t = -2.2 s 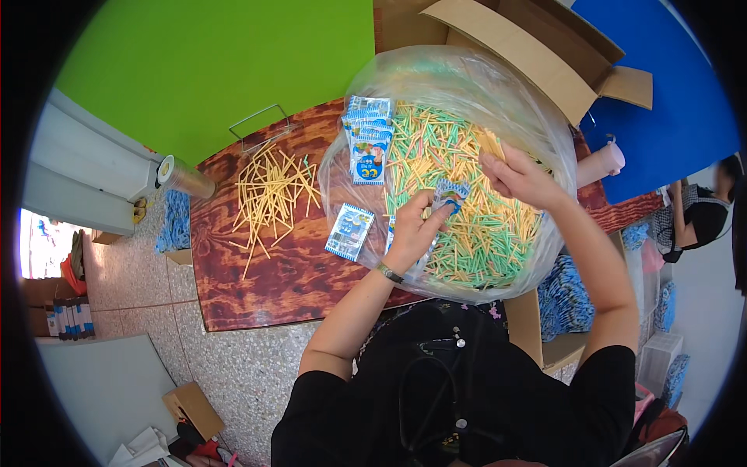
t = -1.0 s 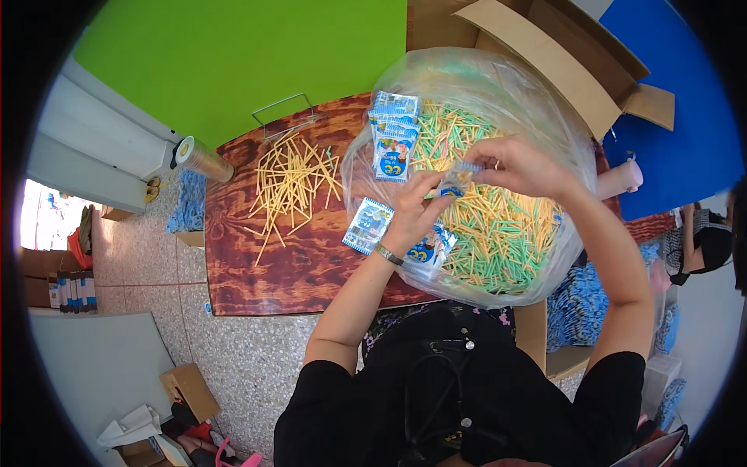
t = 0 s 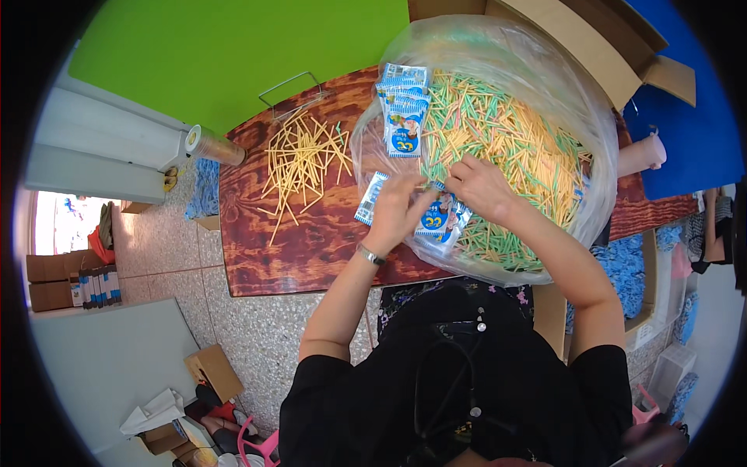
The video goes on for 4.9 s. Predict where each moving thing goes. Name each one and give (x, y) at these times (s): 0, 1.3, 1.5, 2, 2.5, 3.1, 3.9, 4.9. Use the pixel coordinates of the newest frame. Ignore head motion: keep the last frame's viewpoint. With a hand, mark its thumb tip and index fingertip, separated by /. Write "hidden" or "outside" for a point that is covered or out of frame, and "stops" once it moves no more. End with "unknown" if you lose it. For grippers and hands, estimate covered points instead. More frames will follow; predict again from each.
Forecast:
blue candy packet: (435, 214) (497, 191) (489, 190) (455, 177) (366, 133) (363, 128) (442, 194) (318, 221)
blue candy packet: hidden hidden hidden hidden (343, 122) (341, 117) hidden (339, 229)
bunch of candy sticks: hidden hidden hidden hidden hidden (566, 196) (584, 185) (473, 182)
left hand: (428, 191)/(423, 180) (477, 203)/(458, 204) (472, 199)/(462, 198) (441, 191)/(438, 175) (373, 145)/(360, 139) (360, 134)/(349, 129) (415, 209)/(411, 197) (325, 226)/(316, 218)
right hand: (455, 193)/(457, 184) (552, 179)/(552, 165) (576, 203)/(581, 197) (559, 199)/(573, 197) (567, 204)/(576, 200) (558, 200)/(569, 202) (580, 185)/(572, 192) (472, 158)/(460, 163)

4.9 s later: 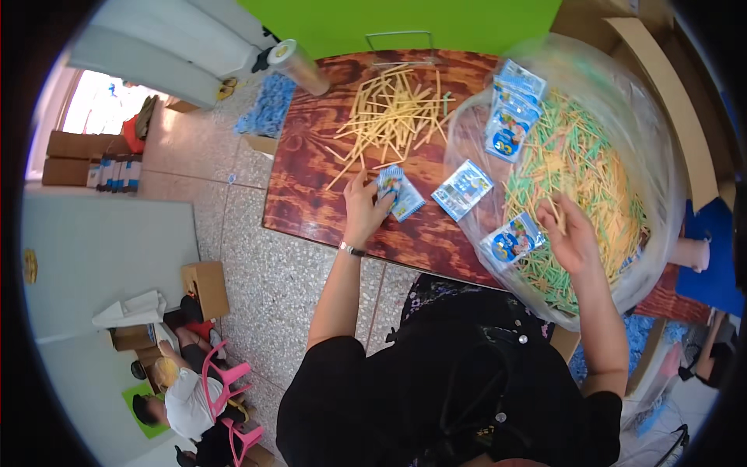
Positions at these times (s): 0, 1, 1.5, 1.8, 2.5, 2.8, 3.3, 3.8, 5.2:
blue candy packet: (391, 186) (525, 232) (524, 236) (527, 235) (519, 219) (519, 224) (525, 168) (503, 137) (503, 137)
blue candy packet: (405, 201) (531, 243) (513, 222) (515, 217) (521, 245) (521, 245) (521, 245) (516, 226) (547, 217)
bunch of candy sticks: (557, 212) (515, 189) (499, 181) (509, 189) (538, 214) hidden hidden hidden hidden
left hand: (391, 192)/(384, 181) (519, 249)/(509, 240) (519, 253)/(511, 243) (521, 244)/(513, 232) (522, 227)/(519, 213) (524, 234)/(522, 211) (517, 233)/(510, 198) (509, 233)/(505, 200) (534, 220)/(520, 209)
right hand: (566, 190)/(552, 189) (498, 170)/(499, 168) (502, 167)/(501, 159) (504, 166)/(509, 166) (548, 229)/(556, 214) (549, 232)/(536, 188) (537, 159)/(534, 144) (529, 228)/(533, 214) (546, 223)/(551, 201)

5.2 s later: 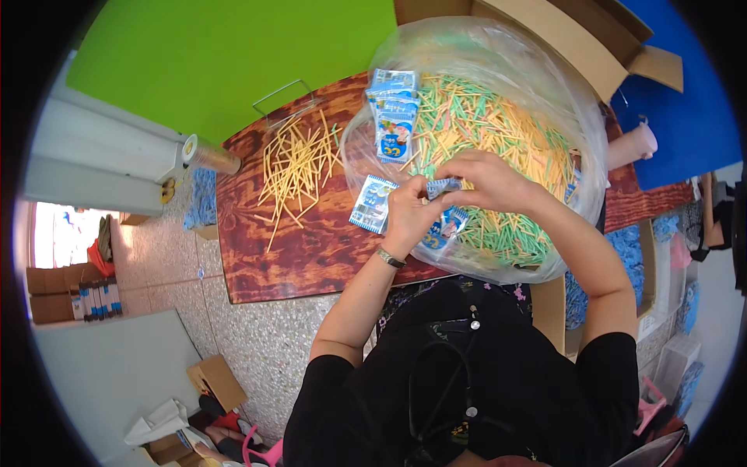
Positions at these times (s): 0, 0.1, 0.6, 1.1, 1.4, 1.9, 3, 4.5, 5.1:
blue candy packet: (441, 190) (439, 193) (438, 212) (436, 211) (437, 213) (429, 212) (443, 218) (432, 210) (427, 205)
bunch of candy sticks: hidden hidden hidden hidden (551, 165) (554, 158) hidden (440, 180) (440, 188)
left hand: (446, 199)/(427, 196) (447, 198)/(431, 193) (444, 213)/(440, 209) (441, 215)/(440, 205) (443, 215)/(442, 206) (438, 215)/(437, 208) (448, 224)/(443, 217) (441, 214)/(431, 204) (442, 214)/(431, 208)
right hand: (447, 197)/(444, 174) (444, 204)/(444, 188) (558, 165)/(558, 165) (549, 163)/(559, 177) (546, 171)/(554, 177) (548, 165)/(543, 174) (409, 173)/(407, 168) (450, 189)/(452, 176) (449, 194)/(453, 180)

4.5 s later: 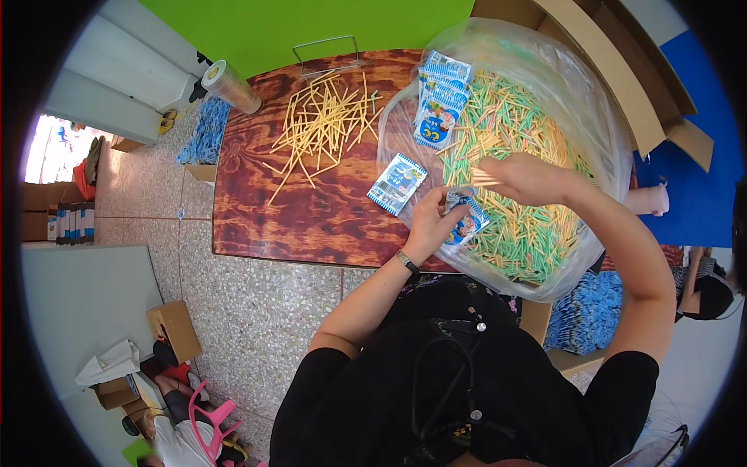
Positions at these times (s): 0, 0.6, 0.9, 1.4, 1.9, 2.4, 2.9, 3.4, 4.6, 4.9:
blue candy packet: (460, 203) (456, 197) (460, 205) (472, 196) (474, 187) (457, 170) (432, 127) stops
blue candy packet: (469, 223) (469, 223) (469, 223) (469, 223) (469, 223) (469, 223) (469, 223) (466, 216) (480, 214) (472, 208)
left hand: (467, 210)/(458, 198) (468, 210)/(456, 201) (469, 210)/(458, 197) (468, 209)/(460, 188) (455, 195)/(457, 178) (436, 179)/(435, 159) (462, 217)/(462, 200) (459, 227)/(456, 207) (470, 219)/(459, 217) (466, 217)/(455, 215)
right hand: (491, 189)/(495, 177) (485, 193)/(492, 180) (492, 193)/(499, 185) (498, 199)/(478, 169) (489, 200)/(468, 158) (471, 169)/(461, 136) (442, 123)/(442, 114) (472, 214)/(481, 198) (527, 203)/(525, 187) (558, 204)/(564, 209)

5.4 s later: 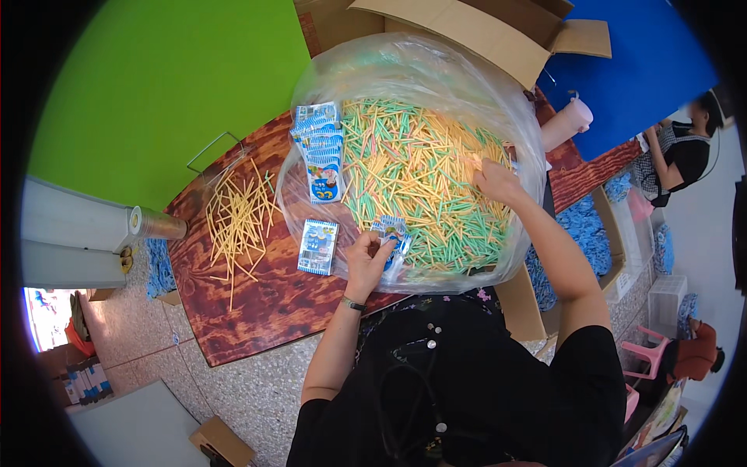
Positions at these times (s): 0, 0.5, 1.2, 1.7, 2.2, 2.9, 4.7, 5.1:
blue candy packet: (389, 232) (383, 231) (385, 236) (381, 239) (354, 211) (322, 187) stops
bunch of candy sticks: (477, 165) (466, 162) (405, 219) (383, 234) hidden hidden hidden hidden
left hand: (391, 241)/(381, 246) (391, 242)/(378, 233) (388, 243)/(379, 228) (395, 242)/(381, 224) (382, 242)/(371, 229) (390, 247)/(365, 228) (395, 243)/(384, 247) (390, 244)/(385, 238)
right hand: (478, 172)/(488, 172) (468, 161)/(463, 170) (421, 219)/(424, 208) (412, 222)/(386, 205) (367, 191)/(360, 187) (396, 229)/(399, 219) (469, 175)/(480, 174) (467, 169)/(479, 169)

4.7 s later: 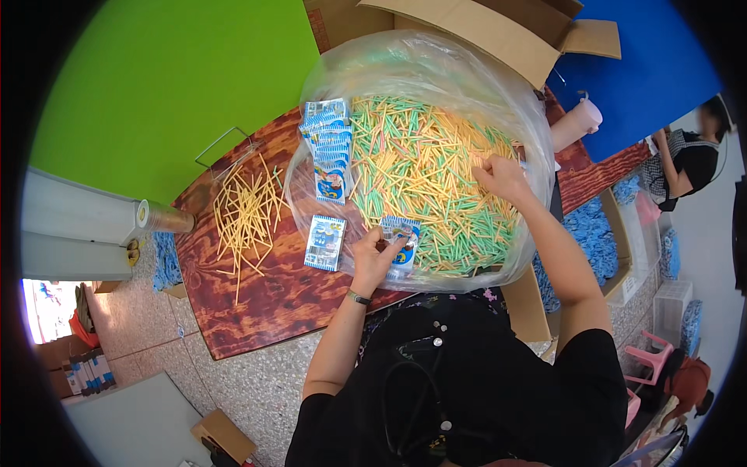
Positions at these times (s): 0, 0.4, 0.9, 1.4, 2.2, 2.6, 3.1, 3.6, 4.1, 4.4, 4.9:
blue candy packet: (397, 232) (397, 232) (389, 230) (399, 218) (397, 222) (351, 181) (331, 189) stops
bunch of candy sticks: hidden (479, 163) (490, 160) (413, 199) (397, 212) hidden hidden hidden hidden hidden hidden
left hand: (403, 240)/(391, 244) (398, 241)/(393, 234) (394, 236)/(390, 227) (399, 230)/(384, 222) (400, 235)/(387, 216) (386, 236)/(380, 223) (396, 247)/(382, 231) (397, 243)/(378, 223) (396, 237)/(392, 236) (400, 240)/(384, 246) (402, 242)/(385, 248)
right hand: (478, 173)/(489, 173) (476, 167)/(488, 167) (484, 157)/(475, 159) (416, 212)/(423, 197) (411, 209)/(397, 204) (362, 182)/(361, 176) (379, 203)/(381, 190) (412, 228)/(416, 213) (403, 221)/(400, 208) (415, 224)/(406, 213) (475, 170)/(488, 173)

